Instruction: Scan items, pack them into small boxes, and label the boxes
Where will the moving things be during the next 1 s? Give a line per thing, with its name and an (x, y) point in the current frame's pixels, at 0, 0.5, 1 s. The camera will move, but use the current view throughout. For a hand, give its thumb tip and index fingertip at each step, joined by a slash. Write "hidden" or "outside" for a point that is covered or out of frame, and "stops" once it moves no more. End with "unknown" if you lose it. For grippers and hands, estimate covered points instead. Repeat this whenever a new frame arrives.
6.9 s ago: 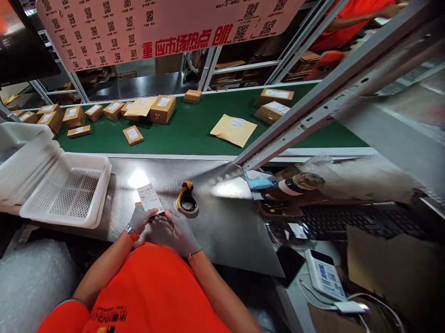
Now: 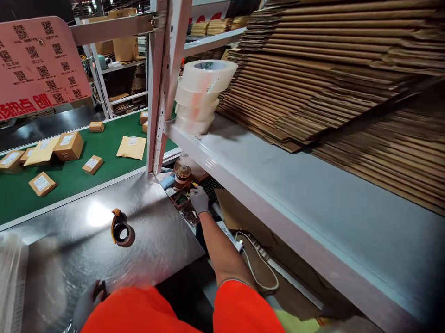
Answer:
right hand: (192, 191)/(193, 186) (178, 201)/(179, 201) (124, 234)/(123, 216)

